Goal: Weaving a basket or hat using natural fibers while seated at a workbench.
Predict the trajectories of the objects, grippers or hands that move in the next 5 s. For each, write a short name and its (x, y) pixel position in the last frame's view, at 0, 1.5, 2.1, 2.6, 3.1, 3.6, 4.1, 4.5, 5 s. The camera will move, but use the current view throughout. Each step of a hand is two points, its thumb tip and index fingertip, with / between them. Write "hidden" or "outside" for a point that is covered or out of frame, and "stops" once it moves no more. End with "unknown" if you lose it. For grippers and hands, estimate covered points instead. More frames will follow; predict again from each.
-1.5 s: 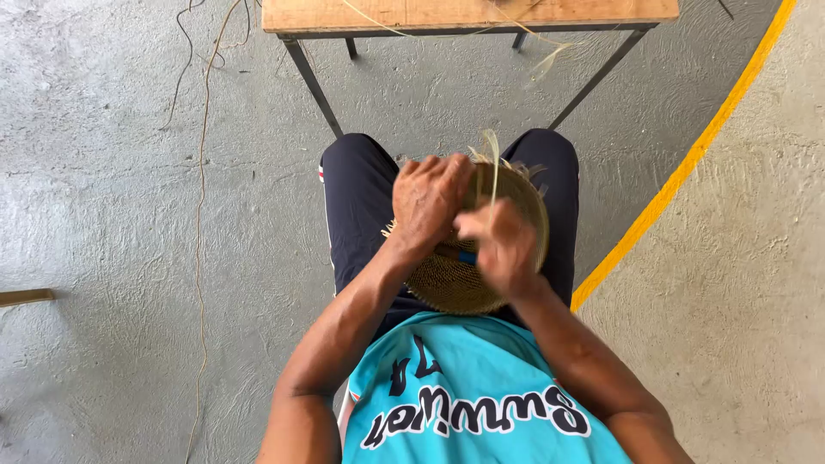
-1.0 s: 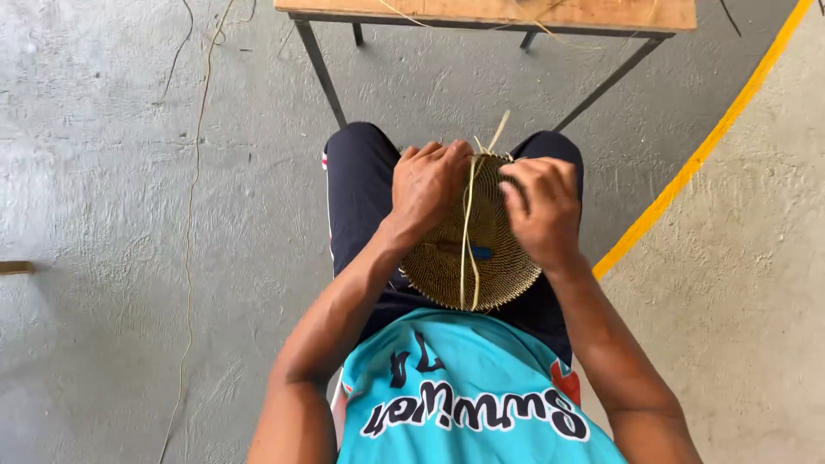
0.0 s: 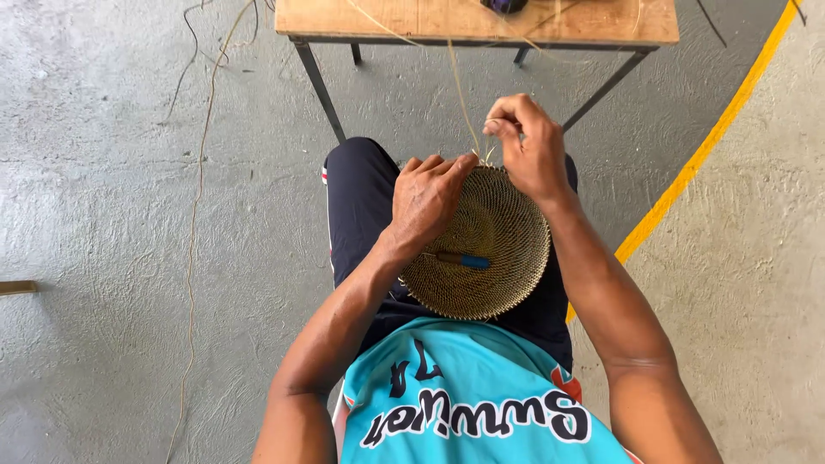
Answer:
pale weaving fiber strand: (469, 122) (615, 162) (496, 122) (504, 100) (498, 124) (496, 150) (485, 217) (491, 215) (491, 214)
left hand: (462, 174)/(473, 156) (464, 175)/(467, 164) (466, 166)/(468, 158) (458, 157)/(455, 150) (461, 157)/(455, 151) (461, 176)/(461, 160) (456, 169)/(460, 158) stops
right hand: (493, 116)/(498, 113) (489, 163)/(485, 164) (484, 160)/(484, 150) (471, 155)/(479, 153) (464, 177)/(463, 166) (444, 238)/(445, 203) (486, 138)/(484, 139) (487, 141)/(485, 144) (475, 154)/(478, 159)

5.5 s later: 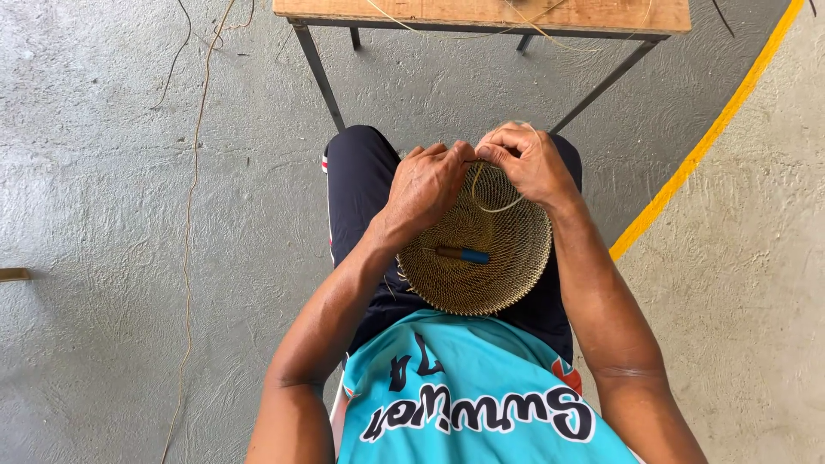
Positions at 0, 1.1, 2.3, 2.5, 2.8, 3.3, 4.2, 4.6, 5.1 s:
pale weaving fiber strand: (496, 209) (433, 198) (464, 128) (465, 118) (483, 94) (473, 130) (491, 218) (495, 225) (495, 217)
left hand: (467, 163)/(466, 157) (458, 163)/(452, 151) (451, 173)/(474, 145) (455, 172)/(481, 145) (459, 151)/(480, 131) (460, 153)/(476, 132) (458, 176)/(489, 139) (461, 169)/(466, 151) (463, 166)/(470, 147)
right hand: (477, 153)/(477, 156) (429, 276)/(432, 239) (490, 102)/(489, 104) (486, 83)/(484, 82) (480, 162)/(488, 154) (460, 211)/(479, 183) (482, 114)/(481, 97) (489, 139)/(488, 141) (483, 144)/(482, 144)

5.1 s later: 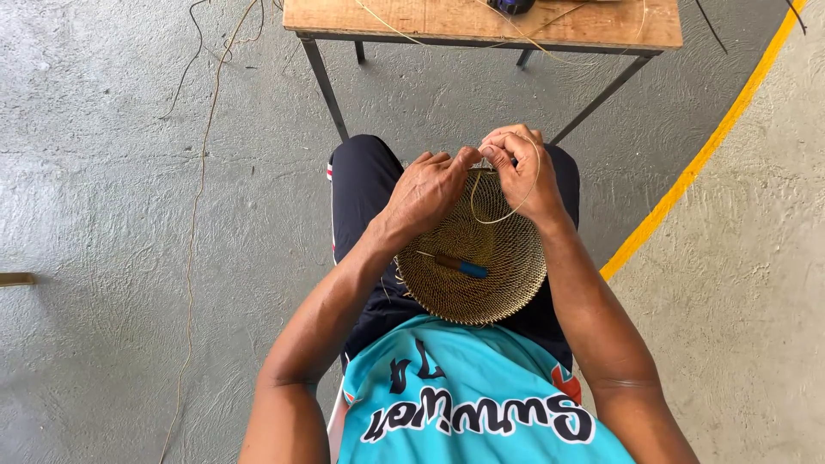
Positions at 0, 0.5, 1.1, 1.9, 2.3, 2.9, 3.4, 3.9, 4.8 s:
pale weaving fiber strand: (496, 220) (495, 215) (522, 153) (476, 145) (411, 150) (429, 141) (521, 197) (532, 283) (557, 320)
left hand: (465, 170)/(472, 152) (465, 170)/(469, 155) (466, 169)/(465, 161) (468, 174)/(465, 160) (466, 171)/(458, 162) (462, 176)/(456, 170) (462, 164)/(460, 156) (463, 195)/(457, 170) (479, 199)/(472, 186)
right hand: (484, 148)/(484, 149) (479, 153)/(480, 154) (470, 197)/(468, 186) (472, 194)/(470, 188) (446, 256)/(437, 254) (456, 216)/(457, 211) (514, 180)/(522, 159) (512, 187)/(519, 176) (515, 196)/(528, 193)

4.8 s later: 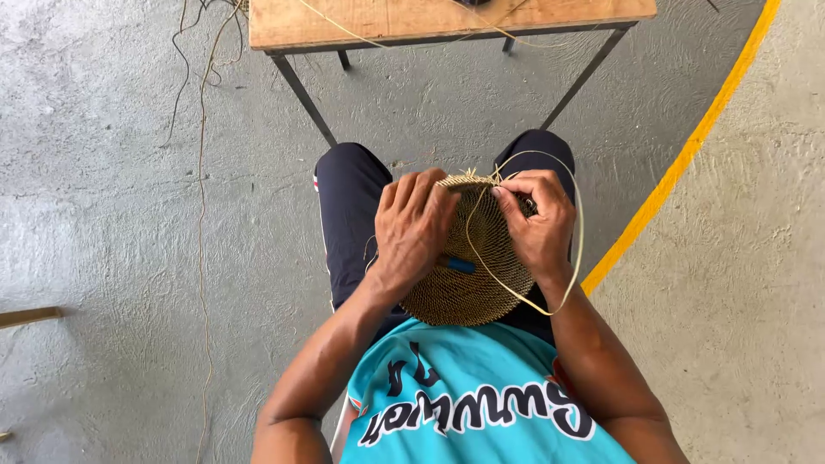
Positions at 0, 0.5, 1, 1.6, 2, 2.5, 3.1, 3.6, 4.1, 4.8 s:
round woven basket: (467, 254) (463, 251) (464, 253) (464, 252) (463, 251) (462, 251) (464, 252) (460, 242) stops
pale weaving fiber strand: (548, 311) (550, 284) (551, 289) (551, 292) (552, 283) (552, 287) (489, 128) (464, 120) (455, 165) (432, 240)
left hand: (458, 195)/(449, 184) (458, 181)/(461, 170) (456, 185)/(460, 171) (460, 184)/(464, 171) (455, 185)/(466, 168) (455, 186)/(468, 169) (456, 193)/(471, 172) (447, 175)/(473, 156) (439, 160)/(462, 149) (451, 171)/(464, 152)
right hand: (495, 189)/(508, 185) (497, 184)/(507, 178) (506, 191)/(510, 184) (504, 189)/(507, 184) (498, 188)/(505, 180) (497, 188)/(504, 184) (489, 164)/(492, 166) (494, 152)/(505, 151) (446, 222)/(452, 221) (366, 380)/(358, 372)

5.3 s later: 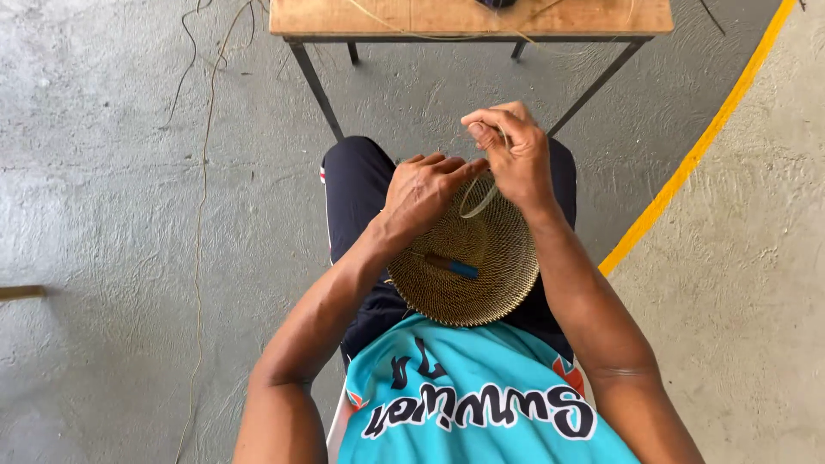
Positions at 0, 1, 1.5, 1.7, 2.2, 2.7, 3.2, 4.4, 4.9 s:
pale weaving fiber strand: (485, 202) (486, 222) (483, 220) (483, 220) (482, 222) (482, 190) (484, 178) (468, 176) (466, 113)
left hand: (458, 183)/(484, 161) (454, 176)/(465, 162) (456, 177)/(463, 162) (455, 177)/(463, 164) (456, 178)/(461, 164) (451, 179)/(460, 162) (452, 186)/(463, 162) (453, 175)/(447, 168) (445, 180)/(451, 167)
right hand: (475, 125)/(470, 119) (483, 152)/(484, 149) (477, 159)/(477, 132) (477, 159)/(477, 135) (475, 161)/(473, 138) (474, 156)/(478, 121) (471, 160)/(474, 125) (456, 206)/(456, 189) (469, 140)/(472, 138)

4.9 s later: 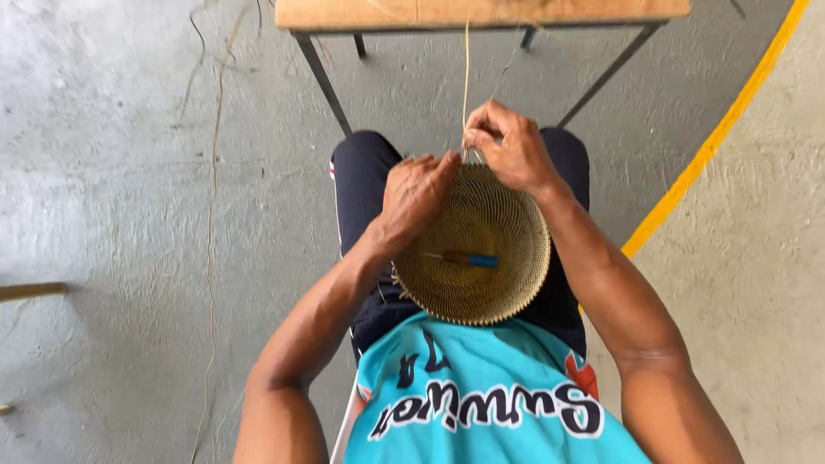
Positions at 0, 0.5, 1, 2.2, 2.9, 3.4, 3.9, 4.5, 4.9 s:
pale weaving fiber strand: (465, 103) (460, 110) (469, 110) (479, 190) (478, 214) (478, 211) (476, 200) (477, 155) (465, 152)
right hand: (469, 131)/(473, 129) (458, 174)/(469, 164) (454, 214)/(467, 181) (470, 141)/(475, 123) (461, 161)/(462, 158) (463, 160)/(464, 161) (465, 155)/(462, 157) (478, 189)/(466, 175) (460, 199)/(462, 192)

